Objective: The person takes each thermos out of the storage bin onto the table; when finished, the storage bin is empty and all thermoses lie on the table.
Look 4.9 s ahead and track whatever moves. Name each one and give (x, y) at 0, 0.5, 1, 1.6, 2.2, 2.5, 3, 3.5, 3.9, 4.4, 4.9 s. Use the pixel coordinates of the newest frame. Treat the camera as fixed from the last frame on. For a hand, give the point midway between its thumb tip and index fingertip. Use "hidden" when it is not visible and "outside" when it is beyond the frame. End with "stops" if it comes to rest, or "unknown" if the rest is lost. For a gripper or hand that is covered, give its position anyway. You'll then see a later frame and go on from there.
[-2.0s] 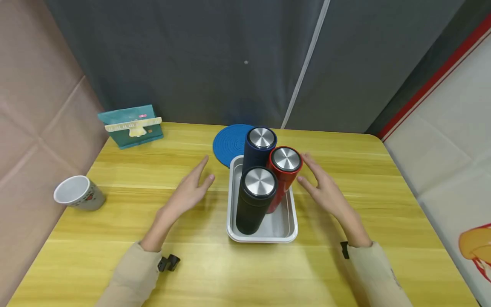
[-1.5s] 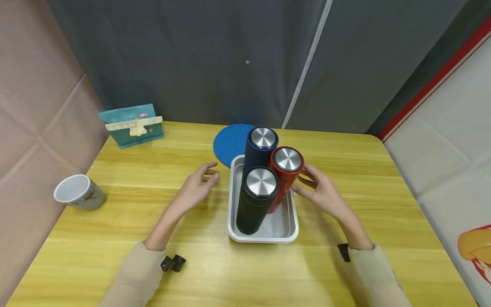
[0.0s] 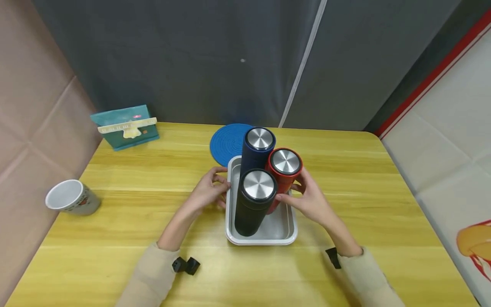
red thermos: (282, 179) (283, 177) (286, 169) (297, 155) (318, 139) (326, 134) (314, 144) (308, 147) stops
right hand: (281, 180) (281, 178) (287, 171) (299, 154) (322, 138) (331, 133) (318, 141) (311, 143) stops

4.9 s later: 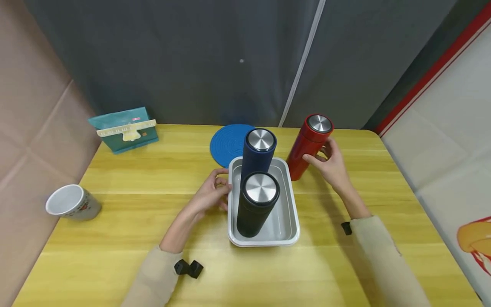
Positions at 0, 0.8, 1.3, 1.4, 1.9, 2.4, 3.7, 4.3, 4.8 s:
black thermos: (256, 205) (256, 205) (256, 205) (256, 205) (256, 205) (256, 205) (257, 203) (265, 196) (279, 184)
right hand: (311, 145) (323, 150) (316, 169) (311, 173) (281, 201) (264, 208) (260, 207) (269, 198) (283, 188)

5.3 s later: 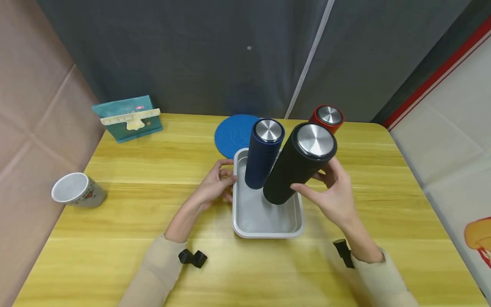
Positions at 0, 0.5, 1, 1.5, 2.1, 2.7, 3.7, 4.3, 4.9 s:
black thermos: (298, 164) (318, 150) (344, 143) (353, 142) (346, 140) stops
right hand: (301, 170) (322, 155) (347, 147) (357, 142) (351, 140) (347, 140) (354, 148) (331, 161) (281, 153)

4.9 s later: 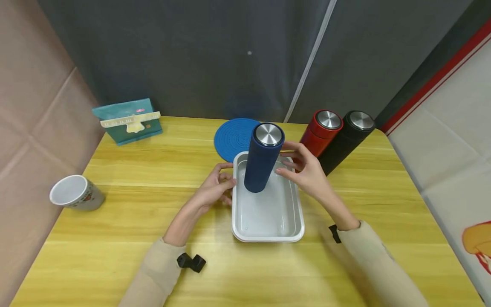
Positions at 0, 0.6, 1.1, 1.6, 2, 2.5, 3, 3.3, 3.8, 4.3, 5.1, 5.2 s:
dark blue thermos: (263, 158) (263, 157) (264, 157) (267, 157) (283, 154) (304, 144) (339, 141) (347, 148) (361, 159) (370, 158) (369, 148) (368, 147)
right hand: (281, 157) (267, 154) (266, 154) (271, 153) (288, 150) (307, 142) (344, 138) (353, 144) (369, 155) (379, 153) (375, 142) (374, 141)

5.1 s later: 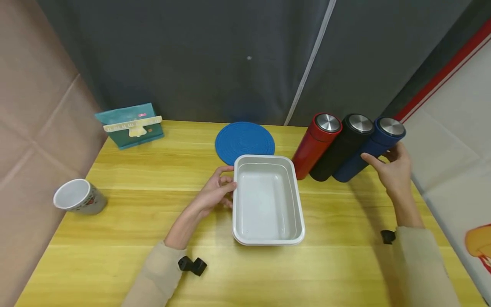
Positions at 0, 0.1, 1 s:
right hand: (375, 145) (374, 144) (378, 157)

